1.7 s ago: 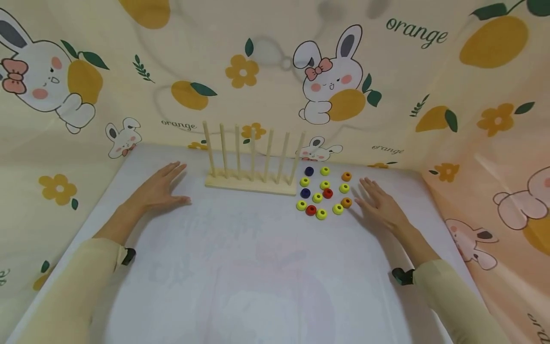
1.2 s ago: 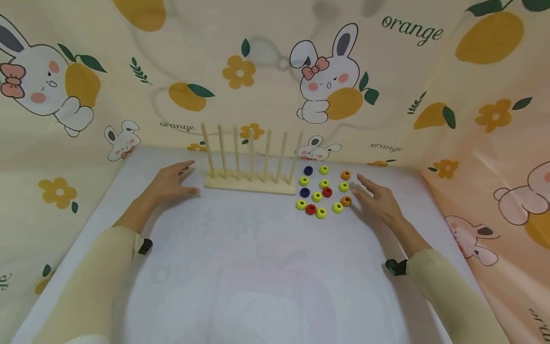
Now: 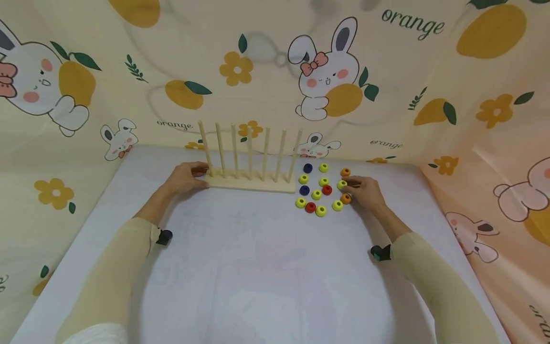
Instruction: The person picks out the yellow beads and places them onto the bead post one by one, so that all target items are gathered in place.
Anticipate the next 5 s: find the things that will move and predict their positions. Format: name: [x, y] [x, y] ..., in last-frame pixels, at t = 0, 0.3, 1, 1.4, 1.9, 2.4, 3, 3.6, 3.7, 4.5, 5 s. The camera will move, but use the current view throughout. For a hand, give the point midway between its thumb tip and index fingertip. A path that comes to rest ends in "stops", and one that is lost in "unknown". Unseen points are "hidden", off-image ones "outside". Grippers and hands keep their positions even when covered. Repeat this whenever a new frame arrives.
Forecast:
yellow bead: [342, 184] [341, 182] [343, 169] [337, 158] [333, 144] [322, 127] [301, 117] [277, 114] [274, 114] [247, 112] [228, 110]
right hand: [347, 184] [346, 181] [346, 169] [341, 158] [337, 145] [327, 129] [306, 118] [282, 115] [278, 114] [252, 112] [234, 111]

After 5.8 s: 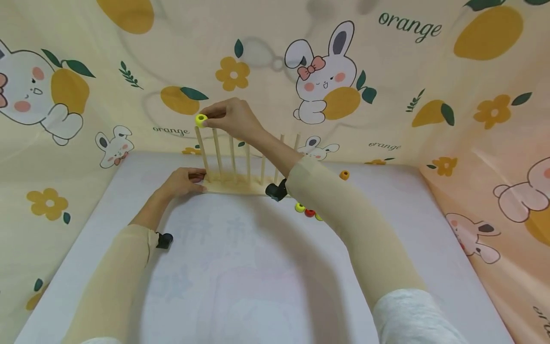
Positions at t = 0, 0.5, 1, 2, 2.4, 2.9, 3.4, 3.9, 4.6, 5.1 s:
yellow bead: [201, 120] [196, 122] [196, 129] [210, 180] stops
right hand: [206, 120] [202, 122] [202, 129] [227, 117] [255, 117] [283, 120] [308, 128] [323, 146] [333, 160] [331, 167]

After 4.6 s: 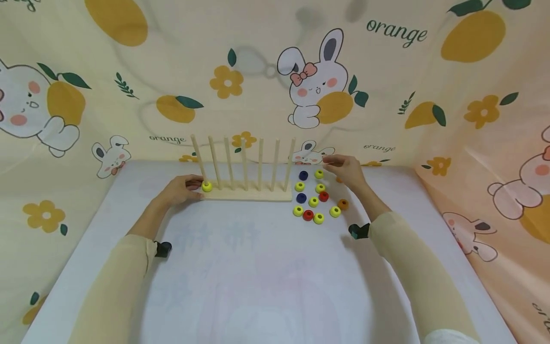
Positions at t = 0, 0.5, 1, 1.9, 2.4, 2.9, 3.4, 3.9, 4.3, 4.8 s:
yellow bead: [319, 174] [319, 174] [318, 174] [320, 165] [321, 159] [322, 150] [316, 136] [301, 120] [278, 119] [255, 120]
right hand: [329, 163] [327, 170] [323, 171] [323, 165] [323, 159] [324, 149] [319, 136] [304, 122] [281, 120] [259, 121]

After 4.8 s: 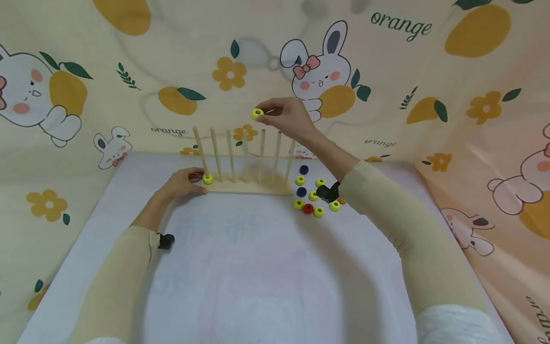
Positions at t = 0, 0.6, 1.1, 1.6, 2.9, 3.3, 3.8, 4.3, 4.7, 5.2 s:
yellow bead: [257, 114] [226, 116] [208, 116] [195, 123] [207, 175] stops
right hand: [261, 115] [231, 116] [215, 116] [200, 123] [228, 116] [252, 118] [276, 119] [294, 129] [309, 138] [323, 155]

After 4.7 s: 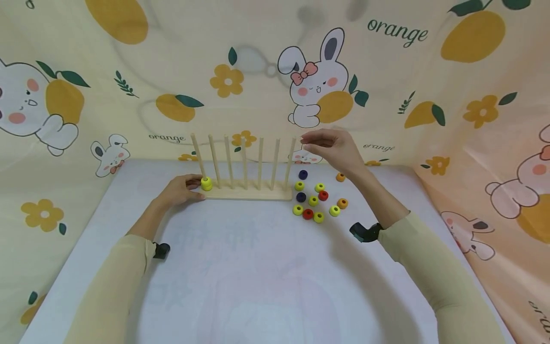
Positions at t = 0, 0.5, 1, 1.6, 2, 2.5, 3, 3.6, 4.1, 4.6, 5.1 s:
yellow bead: [334, 210] [334, 210] [334, 210] [334, 210] [334, 210] [333, 211] [331, 213] [328, 206] [321, 192] [307, 179] [288, 163]
right hand: [308, 143] [322, 160] [331, 180] [340, 200] [343, 208] [340, 212] [337, 213] [334, 206] [326, 192] [314, 179] [295, 163]

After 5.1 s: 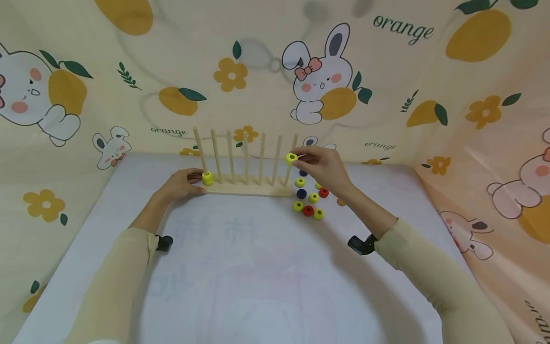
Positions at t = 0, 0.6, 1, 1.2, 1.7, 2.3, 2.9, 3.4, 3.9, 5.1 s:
yellow bead: [291, 159] [267, 147] [254, 139] [247, 133] [229, 124] [213, 121] [199, 121] [193, 125] [196, 137] [205, 172]
right hand: [297, 160] [276, 148] [260, 138] [253, 133] [235, 124] [219, 121] [205, 122] [199, 125] [203, 127] [250, 118]

